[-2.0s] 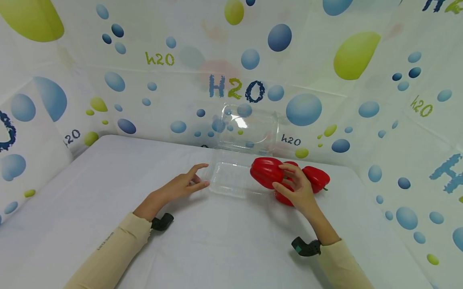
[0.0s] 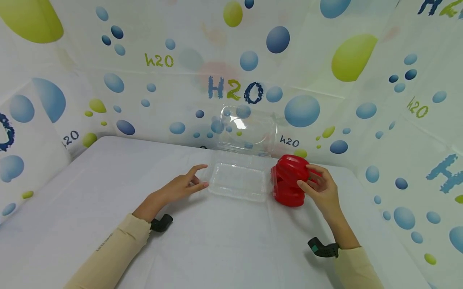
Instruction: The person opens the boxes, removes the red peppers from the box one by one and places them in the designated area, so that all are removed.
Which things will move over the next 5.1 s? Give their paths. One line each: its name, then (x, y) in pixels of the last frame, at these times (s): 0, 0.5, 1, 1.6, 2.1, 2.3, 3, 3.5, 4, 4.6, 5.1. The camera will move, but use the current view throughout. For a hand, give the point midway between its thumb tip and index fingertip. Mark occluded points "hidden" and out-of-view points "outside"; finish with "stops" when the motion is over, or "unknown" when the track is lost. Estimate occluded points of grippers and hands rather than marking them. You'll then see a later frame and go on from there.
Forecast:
red bell pepper: (293, 170) (297, 170) (302, 170) (307, 171) (311, 173) (313, 174) (318, 177) (324, 181) (329, 185) (330, 191) (329, 195)
right hand: (298, 173) (301, 173) (306, 172) (312, 171) (315, 173) (316, 173) (323, 177) (329, 178) (333, 181) (335, 185) (335, 191)

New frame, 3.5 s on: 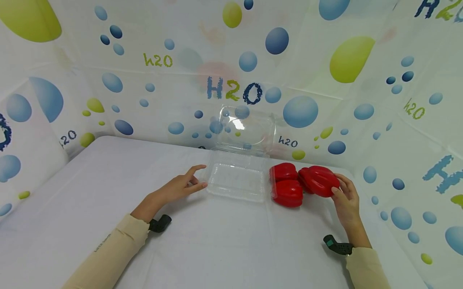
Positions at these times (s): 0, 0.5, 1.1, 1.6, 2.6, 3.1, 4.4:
red bell pepper: (322, 181) (327, 186) (328, 191) (327, 195) (322, 201) stops
right hand: (327, 178) (332, 181) (333, 186) (333, 191) (326, 197) (324, 199) (332, 188)

